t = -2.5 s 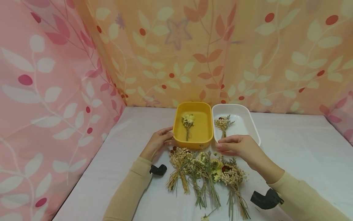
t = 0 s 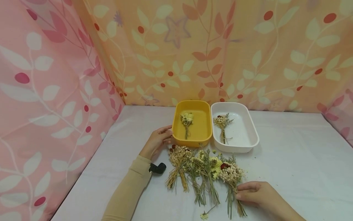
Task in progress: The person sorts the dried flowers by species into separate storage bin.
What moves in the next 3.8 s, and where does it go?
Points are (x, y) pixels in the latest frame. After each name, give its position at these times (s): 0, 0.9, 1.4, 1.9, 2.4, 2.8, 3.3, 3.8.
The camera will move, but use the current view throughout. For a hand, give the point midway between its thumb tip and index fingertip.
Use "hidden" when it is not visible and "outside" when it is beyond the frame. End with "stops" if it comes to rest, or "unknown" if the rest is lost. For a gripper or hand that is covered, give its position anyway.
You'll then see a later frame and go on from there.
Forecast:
cream dried flower bouquet with red bud: (233, 180) (235, 178) (237, 172) (237, 162) (240, 148) (240, 141) (240, 133) (240, 129)
right hand: (236, 193) (238, 194) (240, 187) (240, 177) (241, 164) (241, 156) (240, 148) (239, 141)

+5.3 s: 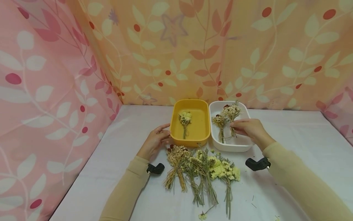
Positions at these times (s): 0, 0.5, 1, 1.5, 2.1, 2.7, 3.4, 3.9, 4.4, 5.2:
cream dried flower bouquet with red bud: (232, 116) (229, 119) (228, 121) stops
right hand: (231, 123) (227, 126) (226, 128) (226, 129) (226, 129) (227, 130) (226, 131) (233, 155) (238, 173) (236, 187)

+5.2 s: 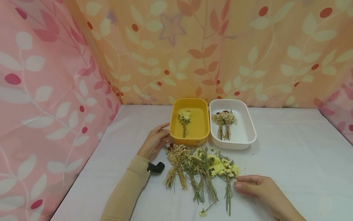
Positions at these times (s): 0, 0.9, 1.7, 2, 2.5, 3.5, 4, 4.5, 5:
yellow dried flower bouquet: (227, 173) (227, 173) (227, 173) (227, 173) (227, 173) (229, 171) (232, 169) (232, 165) (229, 156)
right hand: (236, 184) (234, 191) (231, 187) (230, 186) (229, 188) (227, 186) (232, 183) (234, 181) (229, 171)

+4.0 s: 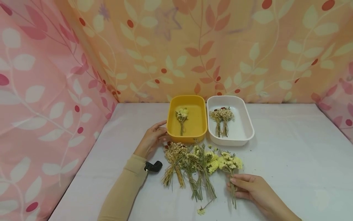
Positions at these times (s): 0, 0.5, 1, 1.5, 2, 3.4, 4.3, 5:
yellow dried flower bouquet: (230, 167) (229, 162) (226, 153) (222, 145) (218, 130) (196, 109) (189, 110) (187, 113)
right hand: (229, 181) (231, 178) (227, 168) (223, 157) (217, 142) (195, 117) (186, 117) (185, 121)

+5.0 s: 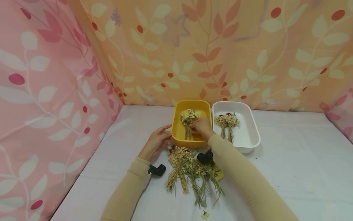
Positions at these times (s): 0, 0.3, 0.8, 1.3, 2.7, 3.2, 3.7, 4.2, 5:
right hand: (189, 125) (189, 126) (190, 126) (190, 126) (202, 133) (208, 146) (215, 158) (220, 170) (218, 182)

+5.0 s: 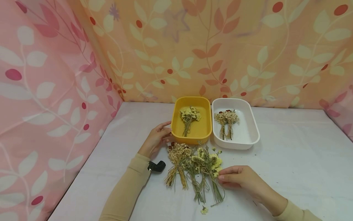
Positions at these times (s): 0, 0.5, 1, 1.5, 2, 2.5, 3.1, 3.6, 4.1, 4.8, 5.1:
yellow dried flower bouquet with green sprigs: (209, 168) (209, 168) (208, 168) (206, 168) (207, 167) (208, 165) (212, 164) (212, 159) (209, 149) (205, 134) (202, 126)
right hand: (218, 178) (214, 180) (209, 182) (207, 181) (208, 181) (210, 179) (215, 177) (214, 172) (210, 162) (206, 145) (204, 137)

